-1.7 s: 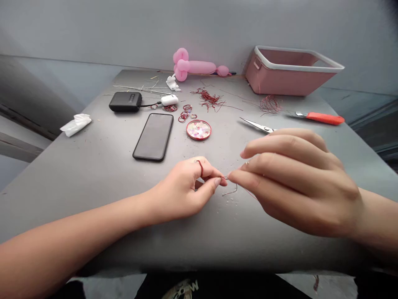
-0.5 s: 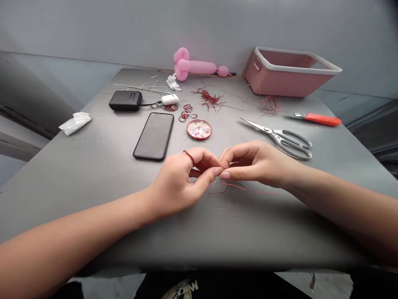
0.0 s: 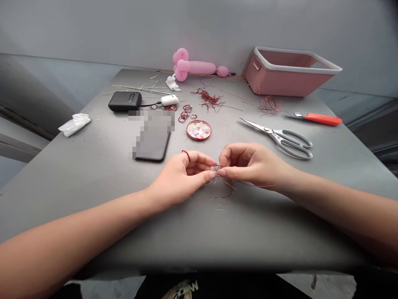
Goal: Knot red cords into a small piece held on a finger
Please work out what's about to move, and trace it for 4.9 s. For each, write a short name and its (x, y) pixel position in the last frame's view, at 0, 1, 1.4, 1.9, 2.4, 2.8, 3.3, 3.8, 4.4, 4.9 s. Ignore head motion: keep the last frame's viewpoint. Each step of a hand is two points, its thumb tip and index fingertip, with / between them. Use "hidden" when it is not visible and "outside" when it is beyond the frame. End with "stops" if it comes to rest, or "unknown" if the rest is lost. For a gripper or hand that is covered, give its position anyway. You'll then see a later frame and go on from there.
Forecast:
knotted red cord piece: (221, 174) (222, 174) (221, 176) (222, 173) (218, 171) (215, 167) (217, 171) (215, 172) (221, 174) (222, 183)
left hand: (222, 174)/(213, 167) (223, 181)/(216, 172) (224, 183)/(214, 172) (226, 174)/(214, 168) (217, 164)/(212, 166) (214, 163)/(210, 165) (213, 165)/(211, 168) (213, 164)/(210, 168) (220, 169)/(216, 172) (220, 185)/(215, 185)
right hand: (217, 178)/(225, 170) (221, 172)/(221, 174) (218, 182)/(222, 176) (217, 171)/(217, 171) (214, 165)/(215, 167) (222, 163)/(212, 152) (218, 163)/(217, 161) (212, 174)/(214, 171) (218, 170)/(220, 174) (234, 165)/(220, 182)

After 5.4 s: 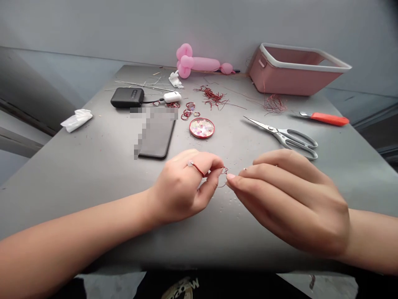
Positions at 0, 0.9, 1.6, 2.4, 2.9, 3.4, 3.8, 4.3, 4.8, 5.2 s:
knotted red cord piece: (225, 174) (219, 153) (217, 154) (227, 170) (221, 173) (225, 171) (229, 170) (227, 173) (224, 178) (227, 181)
left hand: (217, 172)/(222, 176) (212, 144)/(209, 148) (211, 145)/(209, 151) (227, 165)/(220, 166) (227, 163)/(217, 163) (229, 172)/(218, 163) (232, 171)/(210, 158) (233, 177)/(216, 168) (222, 165)/(216, 172) (223, 174)/(219, 184)
right hand: (239, 186)/(231, 192) (225, 160)/(225, 158) (222, 163)/(219, 165) (224, 164)/(222, 166) (218, 174)/(223, 174) (223, 165)/(226, 174) (226, 167)/(222, 162) (222, 172)/(225, 176) (231, 165)/(234, 174) (229, 179)/(226, 177)

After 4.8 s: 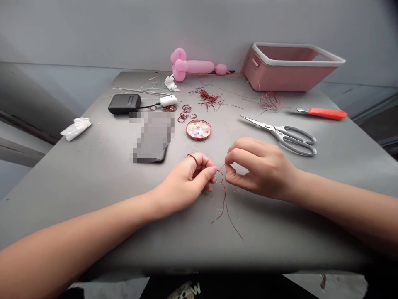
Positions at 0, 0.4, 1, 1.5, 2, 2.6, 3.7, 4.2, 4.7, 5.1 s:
knotted red cord piece: (222, 179) (224, 182) (222, 186) (220, 169) (219, 170) (224, 172) (227, 179) (227, 179) (221, 176) (221, 178)
left hand: (219, 166)/(213, 173) (221, 175)/(217, 185) (219, 181)/(215, 189) (227, 174)/(219, 172) (226, 168)/(218, 169) (222, 166)/(217, 166) (217, 174)/(218, 177) (222, 175)/(220, 180) (218, 168)/(216, 173) (215, 169)/(213, 174)
right hand: (228, 166)/(232, 175) (226, 180)/(224, 178) (231, 185)/(234, 201) (227, 175)/(229, 185) (232, 174)/(229, 187) (223, 168)/(223, 168) (222, 186)/(219, 179) (230, 169)/(228, 177) (219, 175)/(221, 172) (216, 177)/(220, 179)

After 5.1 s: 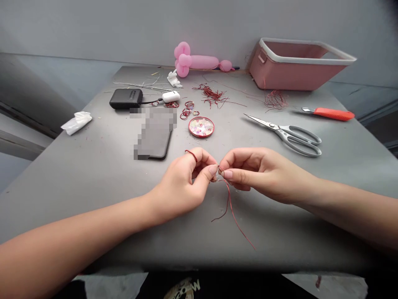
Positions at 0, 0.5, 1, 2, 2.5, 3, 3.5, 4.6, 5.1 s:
knotted red cord piece: (223, 177) (227, 177) (223, 174) (222, 161) (220, 158) (220, 159) (211, 162) (229, 184) (225, 173)
left hand: (218, 167)/(216, 172) (223, 171)/(220, 177) (217, 174)/(216, 179) (215, 173)/(220, 181) (224, 170)/(223, 175) (219, 167)/(224, 164) (198, 161)/(206, 161) (232, 176)/(232, 173) (220, 168)/(216, 161)
right hand: (219, 175)/(222, 177) (237, 162)/(231, 173) (233, 162)/(226, 167) (235, 170)/(226, 177) (233, 170)/(230, 185) (238, 167)/(226, 175) (223, 169)/(217, 171) (227, 184)/(233, 182) (220, 172)/(226, 173)

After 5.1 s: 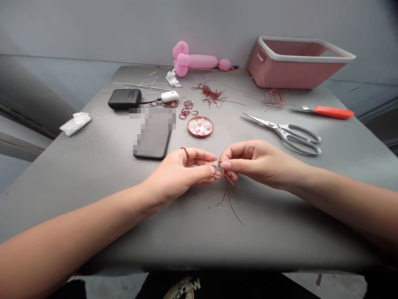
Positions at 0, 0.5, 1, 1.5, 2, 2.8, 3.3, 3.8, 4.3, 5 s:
knotted red cord piece: (224, 172) (223, 171) (224, 168) (225, 169) (221, 170) (222, 173) (222, 181) (227, 181) (227, 186) (231, 166)
left hand: (219, 168)/(215, 160) (232, 167)/(216, 165) (231, 163)/(218, 162) (226, 167)/(217, 164) (220, 162)/(218, 171) (216, 163)/(213, 173) (217, 169)/(216, 179) (233, 175)/(221, 183) (229, 178)/(219, 186) (227, 175)/(231, 171)
right hand: (219, 171)/(225, 172) (222, 168)/(222, 174) (220, 168)/(220, 168) (230, 163)/(231, 172) (219, 169)/(219, 167) (225, 168)/(216, 172) (221, 175)/(220, 182) (240, 161)/(226, 180) (232, 165)/(227, 178) (234, 164)/(232, 173)

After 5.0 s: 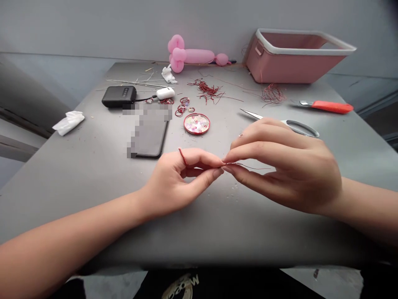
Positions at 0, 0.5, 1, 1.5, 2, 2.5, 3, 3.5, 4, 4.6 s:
knotted red cord piece: (226, 164) (208, 154) (203, 153) (209, 157) (216, 159) (217, 156) (230, 174) (226, 179) (226, 177) (224, 174)
left hand: (222, 173)/(226, 169) (206, 160)/(199, 169) (201, 157)/(200, 161) (207, 163)/(204, 163) (217, 167)/(212, 168) (224, 171)/(215, 165) (233, 182)/(220, 173) (232, 174)/(223, 168) (226, 174)/(220, 168) (226, 173)/(216, 169)
right hand: (228, 162)/(226, 171) (219, 158)/(218, 163) (208, 157)/(206, 160) (216, 160)/(213, 165) (224, 169)/(216, 178) (226, 169)/(213, 175) (241, 168)/(235, 174) (222, 175)/(229, 184) (223, 179)/(226, 178) (221, 177)/(223, 173)

